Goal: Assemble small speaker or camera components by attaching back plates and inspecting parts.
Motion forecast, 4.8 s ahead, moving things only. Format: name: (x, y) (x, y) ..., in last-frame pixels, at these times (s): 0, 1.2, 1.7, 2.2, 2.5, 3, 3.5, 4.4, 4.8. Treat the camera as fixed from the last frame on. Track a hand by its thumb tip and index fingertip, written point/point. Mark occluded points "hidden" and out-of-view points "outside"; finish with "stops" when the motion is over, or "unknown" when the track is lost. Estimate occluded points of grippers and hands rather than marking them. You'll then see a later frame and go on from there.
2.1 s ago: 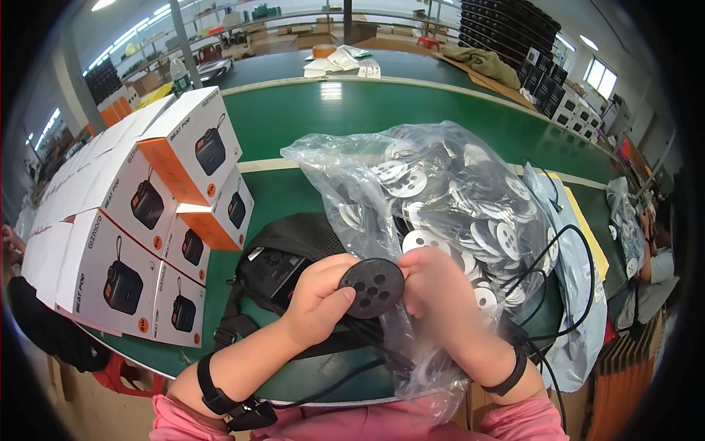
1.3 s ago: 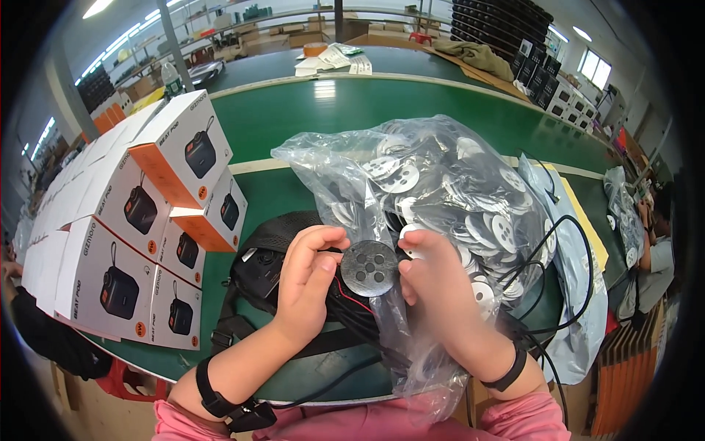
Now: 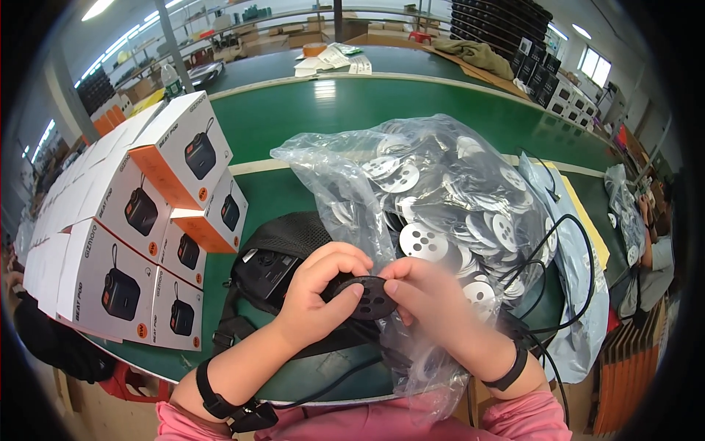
left hand: (359, 291)/(362, 278) (355, 299)/(360, 283) (355, 299)/(357, 288) (354, 296)/(351, 289) (354, 295)/(349, 289) (354, 298)/(360, 285) (361, 292)/(363, 283) (354, 280)/(357, 280) (357, 282)/(361, 275)

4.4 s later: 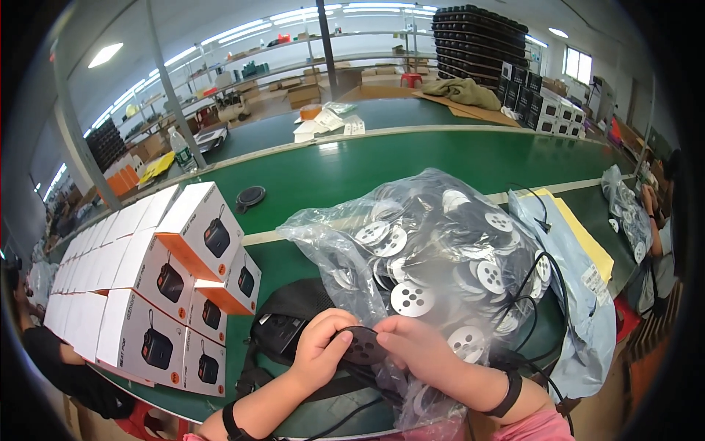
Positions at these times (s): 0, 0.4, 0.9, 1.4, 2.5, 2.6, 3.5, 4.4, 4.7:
round black back plate with holes: (361, 345) (366, 344) (378, 332) (363, 355) (360, 343) (358, 343) (374, 337) (382, 329) (387, 334)
left hand: (352, 335)/(356, 334) (354, 337)/(358, 330) (358, 343)/(363, 334) (349, 348)/(354, 346) (360, 333)/(360, 324) (361, 333)/(361, 324) (375, 331)/(376, 318) (367, 319)/(369, 309) (376, 321)/(374, 313)
right hand: (378, 338)/(370, 337) (384, 332)/(378, 332) (402, 315)/(388, 318) (384, 334)/(379, 338) (377, 342)/(381, 342) (377, 346)/(381, 343) (391, 335)/(390, 338) (400, 335)/(385, 319) (405, 337)/(385, 322)

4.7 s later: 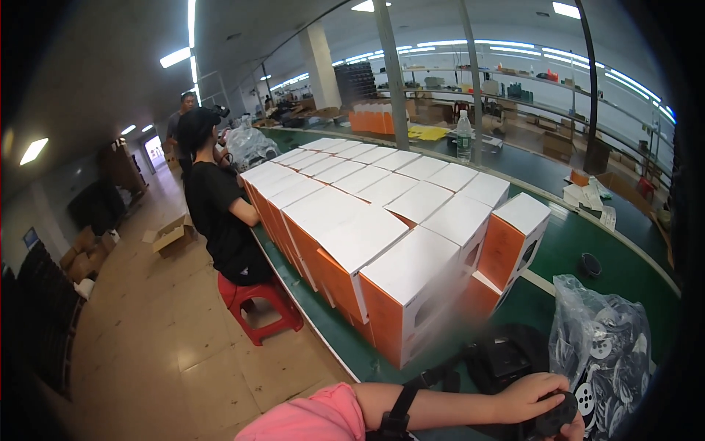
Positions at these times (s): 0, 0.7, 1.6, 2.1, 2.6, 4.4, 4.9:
round black back plate with holes: (554, 412) (555, 412) (569, 401) (562, 404) (560, 408) (546, 419) (546, 420)
left hand: (558, 398)/(560, 391) (554, 406)/(561, 390) (572, 395)/(578, 383) (565, 379)/(569, 384) (559, 394)/(557, 394) (557, 400)/(553, 398) (557, 401)/(552, 399)
right hand: (567, 421)/(558, 403) (572, 415)/(561, 404) (591, 401)/(576, 406) (587, 404)/(573, 409) (584, 406)/(569, 412) (573, 414)/(565, 411) (573, 414)/(564, 414)

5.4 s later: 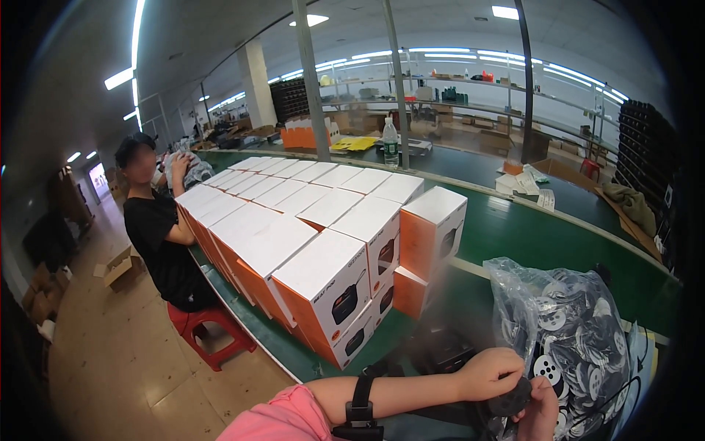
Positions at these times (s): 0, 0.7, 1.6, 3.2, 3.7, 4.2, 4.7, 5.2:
round black back plate with holes: (510, 397) (508, 389) (505, 367) (508, 372) (510, 370) (514, 374) (520, 390) (524, 393)
left hand: (515, 377)/(511, 376) (509, 370)/(505, 371) (487, 348)/(491, 359) (498, 355)/(496, 363) (498, 350)/(498, 359) (506, 351)/(510, 357) (498, 339)/(509, 334) (503, 382)/(504, 364)
right hand: (539, 387)/(530, 387) (535, 385)/(526, 385) (529, 368)/(519, 365) (530, 377)/(518, 373) (534, 378)/(523, 375) (538, 378)/(527, 375) (547, 379)/(533, 380) (545, 380)/(533, 380)

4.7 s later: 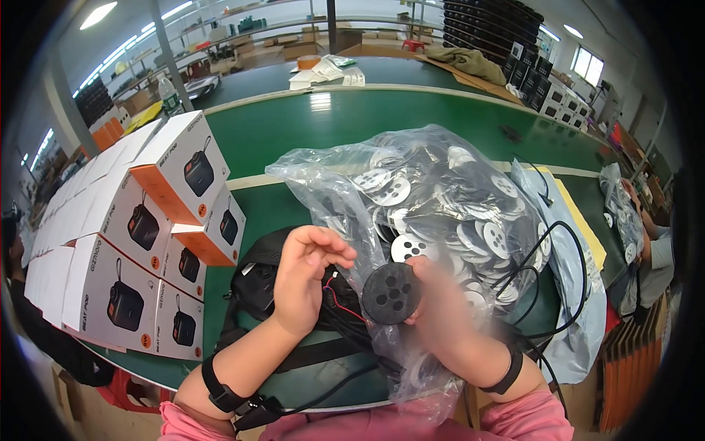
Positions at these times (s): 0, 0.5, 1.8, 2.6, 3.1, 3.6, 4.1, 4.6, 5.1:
round black back plate with holes: (391, 293) (400, 292) (405, 282) (403, 284) (403, 284) (402, 285) (405, 281) (398, 284) (385, 271)
left hand: (311, 252)/(328, 238) (330, 318)/(320, 292) unknown
right hand: (421, 266)/(402, 274) (420, 267)/(404, 273) (428, 258)/(407, 255) (430, 258)/(408, 256) (430, 257)/(407, 258) (430, 255)/(406, 260) (432, 255)/(405, 257) (429, 254)/(405, 262) (424, 262)/(406, 271)

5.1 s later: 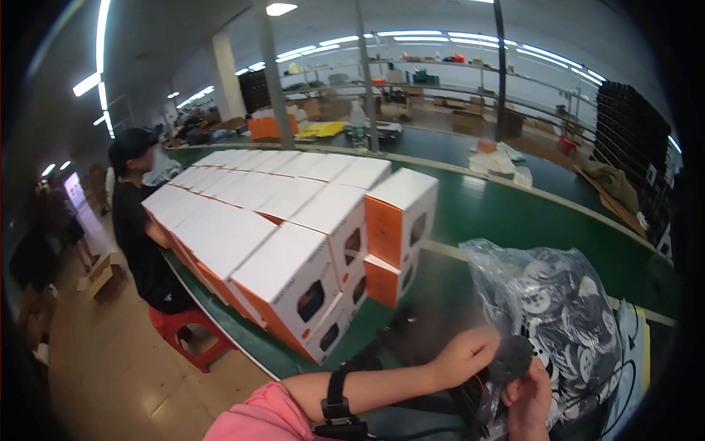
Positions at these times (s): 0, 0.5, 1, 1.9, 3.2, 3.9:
round black back plate with holes: (510, 359) (505, 363) (519, 371) (517, 377) (500, 378) (504, 381)
round black speaker housing: hidden (453, 224) (453, 224) (451, 224) (506, 215) (506, 215)
left hand: (493, 347)/(493, 349) (492, 349)/(491, 352) (496, 348)/(495, 357) (463, 232)/(450, 243) (493, 362)/(504, 344) (495, 371)/(498, 375)

